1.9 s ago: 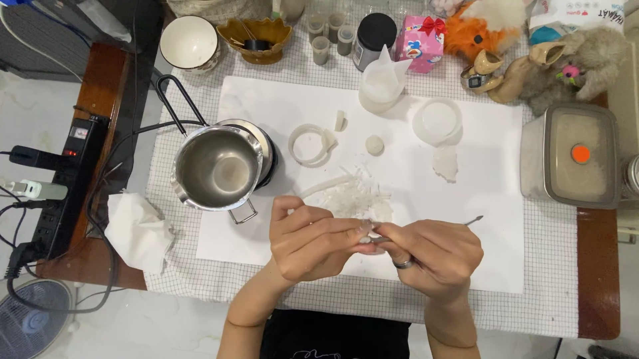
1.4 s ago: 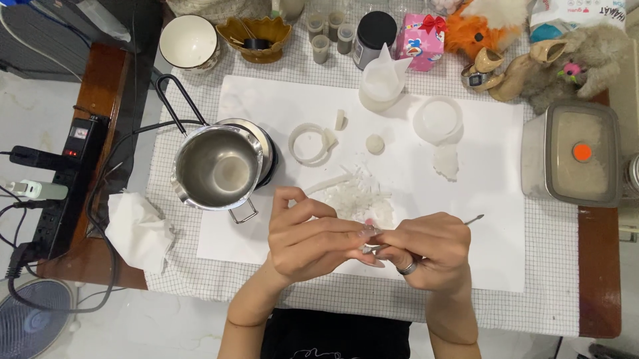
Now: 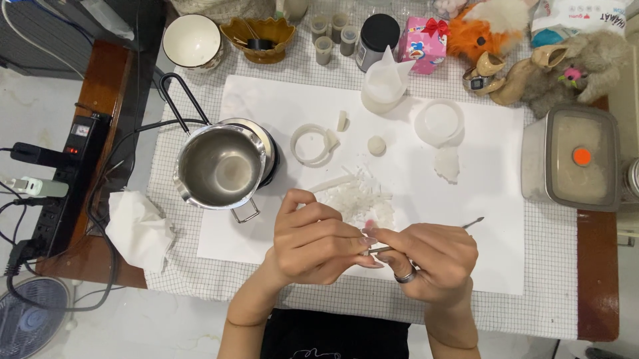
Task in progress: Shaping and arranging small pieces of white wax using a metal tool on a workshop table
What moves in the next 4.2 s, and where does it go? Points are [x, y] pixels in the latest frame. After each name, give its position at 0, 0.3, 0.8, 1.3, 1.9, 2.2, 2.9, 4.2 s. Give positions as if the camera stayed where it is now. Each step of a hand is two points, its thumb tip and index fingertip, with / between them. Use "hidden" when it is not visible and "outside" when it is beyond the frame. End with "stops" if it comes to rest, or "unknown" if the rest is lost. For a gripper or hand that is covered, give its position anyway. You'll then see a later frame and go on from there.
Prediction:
metal sculpting tool with flat blade: [383, 249] [385, 249] [383, 248] [390, 238] [391, 230] [389, 223] [393, 217] [426, 207]
small white wax piece: [366, 249] [370, 248] [368, 246] [373, 232] [374, 224] [371, 218] [377, 209] hidden
left hand: [375, 256]/[369, 241] [376, 244]/[372, 238] [381, 253]/[360, 242] [376, 226]/[356, 235] [375, 217]/[358, 241] [376, 214]/[359, 235] [377, 202]/[370, 221] [368, 191]/[378, 193]
right hand: [384, 252]/[373, 229] [391, 250]/[374, 234] [387, 250]/[376, 235] [387, 240]/[389, 224] [407, 215]/[393, 215] [437, 243]/[393, 208] [436, 217]/[396, 204] [431, 194]/[432, 194]

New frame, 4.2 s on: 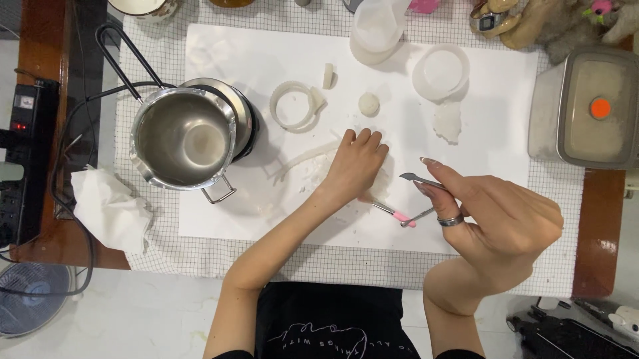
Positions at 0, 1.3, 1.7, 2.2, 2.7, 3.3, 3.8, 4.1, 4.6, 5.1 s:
metal sculpting tool with flat blade: [427, 182] [399, 200] [400, 209] [387, 222] [381, 227] [394, 190] [382, 208] [381, 216] [384, 223] [379, 219]
small white wax piece: hidden [377, 201] [375, 204] [373, 215] [371, 222] [368, 187] [365, 201] [369, 209] [366, 224] [368, 213]
left hand: [363, 157]/[373, 160] [378, 204]/[385, 190] [372, 202]/[382, 190] [374, 220]/[367, 205] [372, 230]/[359, 218] [366, 185]/[357, 181] [370, 210]/[365, 187] [369, 216]/[365, 201] [375, 226]/[369, 217] [367, 224]/[361, 201]
right hand: [433, 166]/[435, 166] [405, 201]/[402, 190] [407, 211]/[406, 191] [393, 209]/[394, 206] [425, 217]/[386, 206] [400, 177]/[403, 172] [386, 209]/[382, 194] [387, 215]/[382, 199] [389, 223]/[384, 210] [381, 219]/[377, 207]

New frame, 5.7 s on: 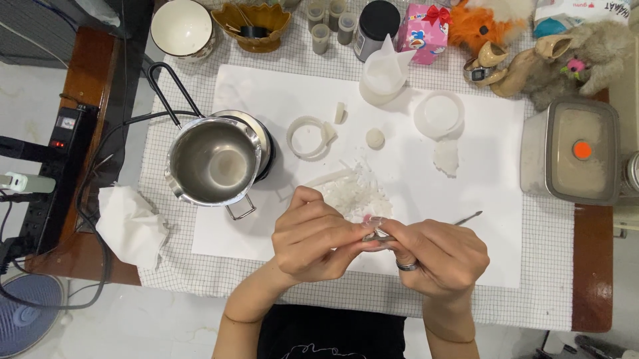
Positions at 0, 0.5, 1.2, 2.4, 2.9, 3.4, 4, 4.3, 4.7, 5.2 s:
metal sculpting tool with flat blade: [384, 238] [386, 237] [399, 212] [390, 200] [376, 221] [352, 230] [389, 221] [394, 222] [395, 221] [381, 221]
small white wax piece: [377, 232] [377, 231] [369, 222] hidden hidden hidden hidden hidden hidden hidden
left hand: [373, 236]/[368, 227] [377, 233]/[367, 231] [362, 229]/[366, 214] [380, 233]/[366, 210] [373, 256]/[363, 225] [338, 237]/[350, 206] [350, 200]/[372, 195] [351, 197]/[373, 192] [355, 204]/[375, 202] [338, 193]/[352, 196]
right hand: [395, 236]/[385, 224] [423, 233]/[386, 221] [403, 211]/[403, 196] [395, 198]/[392, 194] [377, 220]/[375, 216] [354, 229]/[356, 219] [397, 223]/[396, 207] [397, 224]/[399, 208] [403, 222]/[400, 206] [385, 223]/[387, 208]

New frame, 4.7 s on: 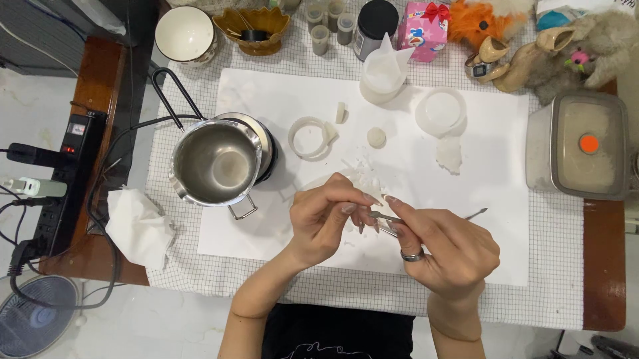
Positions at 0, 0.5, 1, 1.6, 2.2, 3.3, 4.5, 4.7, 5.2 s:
metal sculpting tool with flat blade: [391, 218] [378, 219] [380, 218] [390, 227] [387, 231] [386, 232] [385, 227] [390, 221] [390, 224]
small white wax piece: hidden hidden hidden [372, 222] [374, 228] [360, 227] [363, 223] stops
left hand: [351, 202]/[371, 199] [333, 191]/[348, 193] [349, 202]/[367, 207] [377, 224]/[382, 205] [380, 233]/[377, 219] [381, 241]/[371, 227] [377, 228]/[363, 226] [384, 226]/[375, 217] [379, 225]/[377, 218]
right hand: [400, 219]/[397, 203] [382, 220]/[383, 205] [392, 217]/[386, 204] [402, 218]/[396, 214] [442, 226]/[394, 216] [394, 222]/[390, 216] [443, 222]/[389, 208] [436, 214]/[397, 206] [440, 227]/[396, 210]

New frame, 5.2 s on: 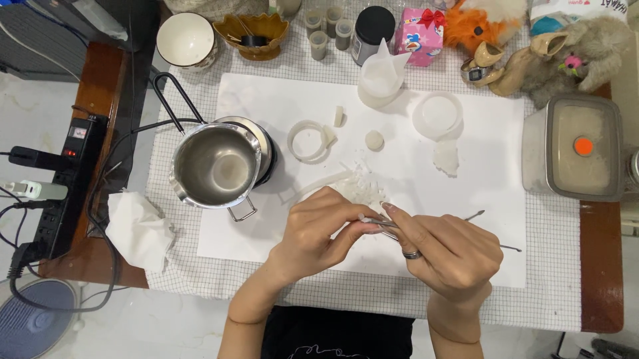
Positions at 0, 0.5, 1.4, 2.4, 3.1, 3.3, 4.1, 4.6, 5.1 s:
metal sculpting tool with flat blade: [387, 223] [386, 229] [384, 223] [385, 236] [385, 239] [381, 229] [379, 237] [384, 237] [387, 238]
small white wax piece: [363, 219] [365, 226] [359, 218] [363, 233] [364, 239] [358, 226] [357, 236] [365, 235] [363, 234]
left hand: [376, 224]/[375, 217] [370, 225]/[367, 229] [375, 230]/[365, 219] [377, 235]/[356, 237] [367, 233]/[366, 236] [368, 222]/[360, 244] [373, 238]/[354, 236] [377, 244]/[358, 248] [384, 249]/[359, 232]
right hand: [436, 226]/[393, 210] [437, 227]/[389, 213] [395, 218]/[390, 208] [427, 220]/[383, 219] [393, 219]/[379, 221] [421, 214]/[384, 212] [433, 229]/[382, 221] [423, 221]/[392, 221] [422, 219]/[389, 222]

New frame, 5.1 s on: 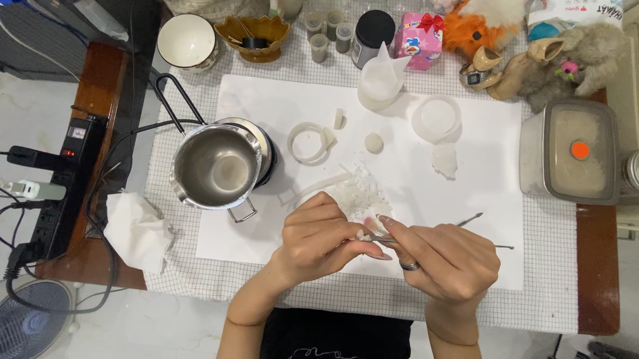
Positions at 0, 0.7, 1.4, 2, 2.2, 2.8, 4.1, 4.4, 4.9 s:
metal sculpting tool with flat blade: [387, 239] [382, 246] [386, 239] [381, 245] [383, 249] [382, 248] [381, 257] [384, 251] [381, 243]
small white wax piece: [363, 235] [358, 244] [363, 237] [361, 244] [363, 249] [357, 247] [360, 257] [363, 251] [360, 243]
left hand: [384, 251]/[360, 233] [366, 238]/[363, 245] [386, 254]/[364, 231] [372, 247]/[358, 245] [375, 253]/[358, 250] [380, 261]/[365, 242] [376, 261]/[361, 253] [381, 256]/[361, 250] [375, 245]/[364, 238]
right hand: [422, 221]/[389, 224] [431, 235]/[384, 227] [401, 225]/[389, 223] [431, 233]/[382, 226] [437, 237]/[384, 230] [428, 239]/[385, 231] [383, 238]/[381, 233] [433, 235]/[386, 232] [430, 238]/[388, 228]

